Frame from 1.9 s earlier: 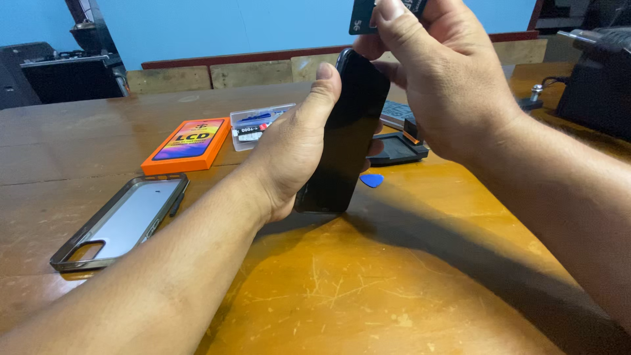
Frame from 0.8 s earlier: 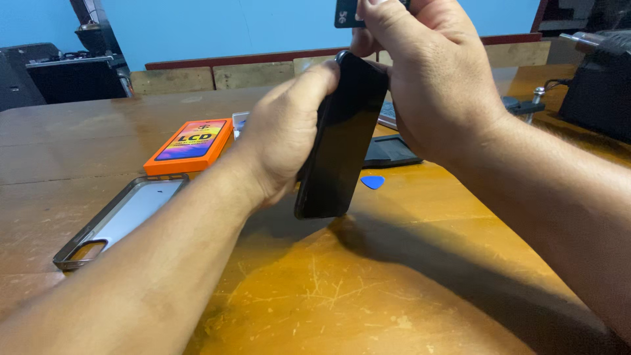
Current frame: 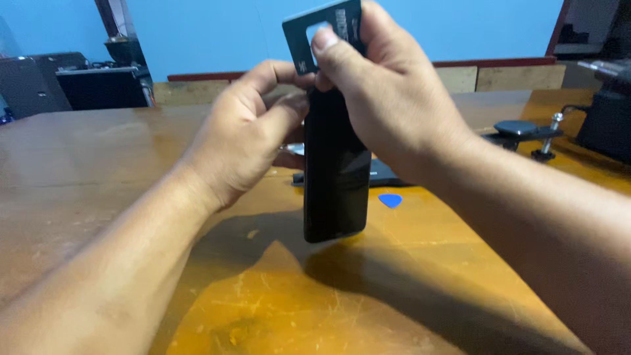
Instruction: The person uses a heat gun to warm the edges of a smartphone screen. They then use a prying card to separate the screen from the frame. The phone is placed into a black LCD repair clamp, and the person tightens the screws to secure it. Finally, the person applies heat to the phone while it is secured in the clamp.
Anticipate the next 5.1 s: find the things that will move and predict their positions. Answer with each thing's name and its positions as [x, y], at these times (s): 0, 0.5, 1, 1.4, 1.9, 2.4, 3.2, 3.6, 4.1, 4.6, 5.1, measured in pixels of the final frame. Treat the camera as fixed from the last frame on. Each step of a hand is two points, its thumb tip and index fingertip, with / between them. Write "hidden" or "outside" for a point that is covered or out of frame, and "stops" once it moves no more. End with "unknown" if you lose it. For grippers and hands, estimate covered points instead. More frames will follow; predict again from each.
black smartphone: [336, 163] [337, 164] [339, 162] [358, 155] [399, 134] [414, 138] [424, 145] [431, 159] [447, 164] [409, 180] [385, 149]
teal plastic prying card: [323, 35] [322, 32] [332, 28] [380, 9] [454, 35] [452, 71] [467, 83] [468, 93] [491, 94] [466, 139] [438, 204]
left hand: [304, 94]/[321, 80] [303, 99]/[322, 88] [306, 101]/[311, 89] [331, 100]/[333, 78] [433, 162]/[382, 71] [437, 180]/[407, 84] [433, 189]/[411, 88] [438, 202]/[431, 112] [457, 207]/[453, 110] [422, 220]/[412, 151] [393, 178]/[381, 140]
right hand: [317, 34]/[310, 41] [323, 39]/[316, 55] [330, 33]/[322, 54] [375, 5]/[364, 24] [460, 31]/[447, 42] [448, 64]/[413, 77] [456, 74]/[428, 82] [463, 99]/[444, 97] [484, 105]/[464, 106] [459, 140]/[441, 151] [450, 180]/[457, 175]

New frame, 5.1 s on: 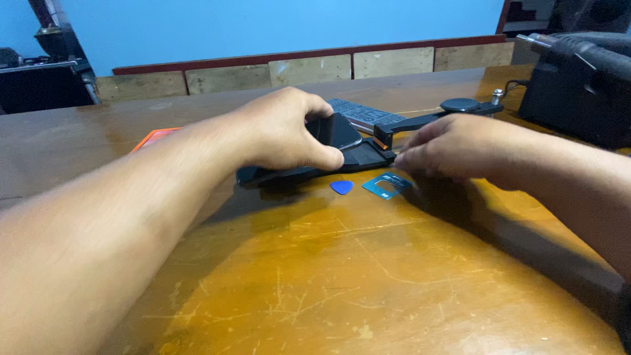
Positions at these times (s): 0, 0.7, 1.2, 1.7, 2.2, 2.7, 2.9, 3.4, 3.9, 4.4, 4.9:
black smartphone: [328, 135] [368, 115] [376, 84] [361, 85] [351, 112] [358, 117] [355, 116] [345, 117] [342, 116] [321, 119] [327, 148]
black LCD repair clamp: [357, 158] [357, 158] [357, 158] [357, 158] [357, 158] [357, 158] [327, 161] [325, 157] [330, 160] [318, 207] [318, 207]
left hand: [337, 166]/[326, 126] [382, 158]/[399, 58] [404, 122]/[386, 42] [401, 106]/[351, 23] [366, 148]/[360, 83] [292, 188]/[278, 136] [295, 190]/[278, 141] [324, 194]/[275, 164] [355, 178]/[318, 170] [303, 115]/[313, 121] [322, 140]/[318, 147]
right hand: [396, 163]/[404, 157] [370, 83]/[326, 99] [398, 11]/[331, 29] [411, 27]/[330, 41] [386, 80]/[341, 100] [415, 97]/[388, 105] [413, 101]/[394, 103] [405, 105]/[390, 119] [390, 117]/[384, 125] [361, 109]/[352, 115] [345, 138]/[341, 147]

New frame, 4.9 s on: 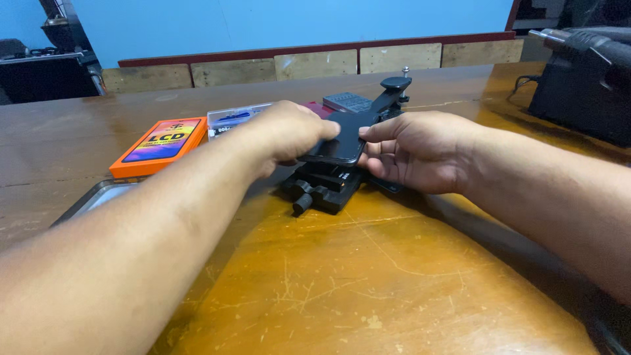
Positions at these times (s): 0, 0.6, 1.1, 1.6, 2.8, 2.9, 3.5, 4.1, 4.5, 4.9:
black smartphone: [343, 139] [348, 148] [348, 149] [349, 147] [363, 154] [365, 155] [363, 152] [359, 160] stops
black LCD repair clamp: [332, 184] [332, 184] [332, 184] [332, 184] [376, 172] [377, 173] [334, 192] [344, 189] stops
left hand: [339, 130]/[334, 137] [376, 184]/[332, 133] [376, 190]/[320, 135] [366, 183]/[323, 133] [359, 190]/[337, 125] [362, 189]/[336, 126] [369, 188]/[342, 118] [282, 197]/[265, 188] [285, 188]/[273, 192] [287, 193]/[278, 188]
right hand: [363, 129]/[357, 138] [370, 139]/[371, 152] [371, 141]/[371, 157] [385, 124]/[385, 134] [439, 107]/[433, 127] [435, 111]/[441, 140] [374, 192]/[343, 132] [371, 193]/[352, 139] [366, 192]/[350, 135] [371, 193]/[354, 139]

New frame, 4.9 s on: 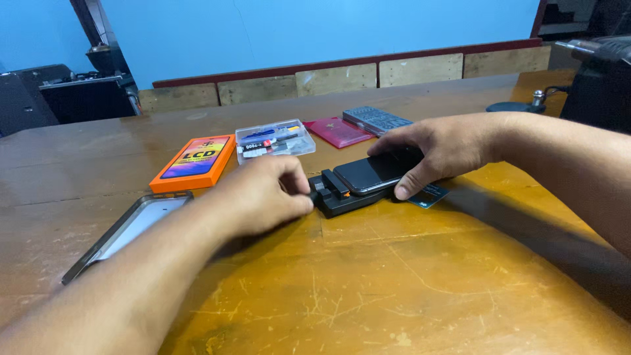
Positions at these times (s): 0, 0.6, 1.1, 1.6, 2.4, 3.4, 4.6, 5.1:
black smartphone: [382, 171] [382, 168] [382, 168] [382, 170] [383, 169] [384, 167] [382, 170] [358, 163]
black LCD repair clamp: [367, 199] [368, 197] [366, 198] [368, 199] [368, 199] [369, 197] [368, 198] [379, 193]
left hand: [310, 204]/[300, 199] [318, 215]/[301, 197] [321, 214]/[303, 188] [322, 207]/[301, 191] [323, 199]/[306, 198] [312, 201]/[294, 198] [315, 204]/[293, 203] [317, 205]/[297, 208]
right hand: [391, 203]/[373, 151] [390, 202]/[375, 151] [389, 201]/[373, 151] [389, 202]/[373, 151] [386, 203]/[375, 151] [389, 199]/[379, 151] [389, 201]/[381, 152] [474, 106]/[481, 138]

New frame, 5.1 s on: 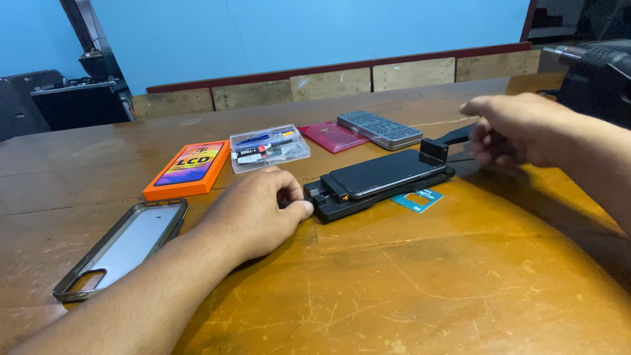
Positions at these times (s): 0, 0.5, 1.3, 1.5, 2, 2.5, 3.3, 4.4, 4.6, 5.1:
black LCD repair clamp: [375, 197] [368, 187] [353, 183] [353, 184] [354, 182] [356, 183] [358, 184] [347, 188] stops
left hand: [314, 210]/[294, 214] [289, 195]/[275, 196] [271, 191]/[264, 189] [269, 188]/[264, 189] [271, 189]/[268, 188] [274, 190]/[270, 187] [275, 187]/[269, 190] [269, 144]/[265, 132] [287, 123]/[294, 119] [290, 129]/[292, 129]
right hand: [467, 110]/[474, 141] [458, 114]/[453, 127] [432, 113]/[425, 121] [434, 113]/[426, 123] [433, 110]/[428, 118] [436, 110]/[430, 120] [438, 110]/[433, 119] [342, 163]/[334, 140] [339, 161]/[331, 136] [347, 163]/[338, 136]

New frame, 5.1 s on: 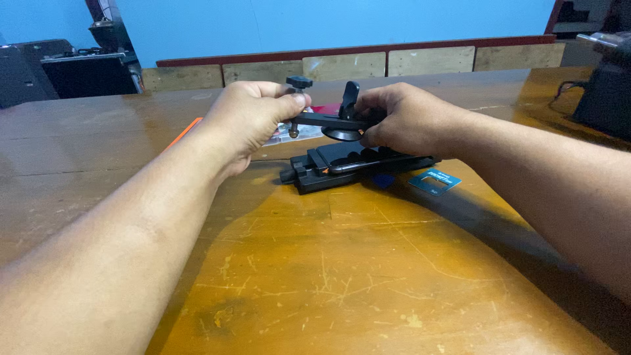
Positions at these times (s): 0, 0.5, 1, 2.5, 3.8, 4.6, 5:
left hand: [306, 101]/[307, 102] [307, 126]/[304, 125] [306, 134]/[306, 129] [321, 153]/[315, 140] [314, 137]/[313, 139] [325, 153]/[316, 138] [329, 151]/[314, 135]
right hand: [363, 141]/[354, 114] [369, 133]/[344, 118] [344, 113]/[337, 96] [337, 119]/[328, 98] [349, 96]/[353, 119] [340, 122]/[333, 119] [337, 101]/[336, 109]

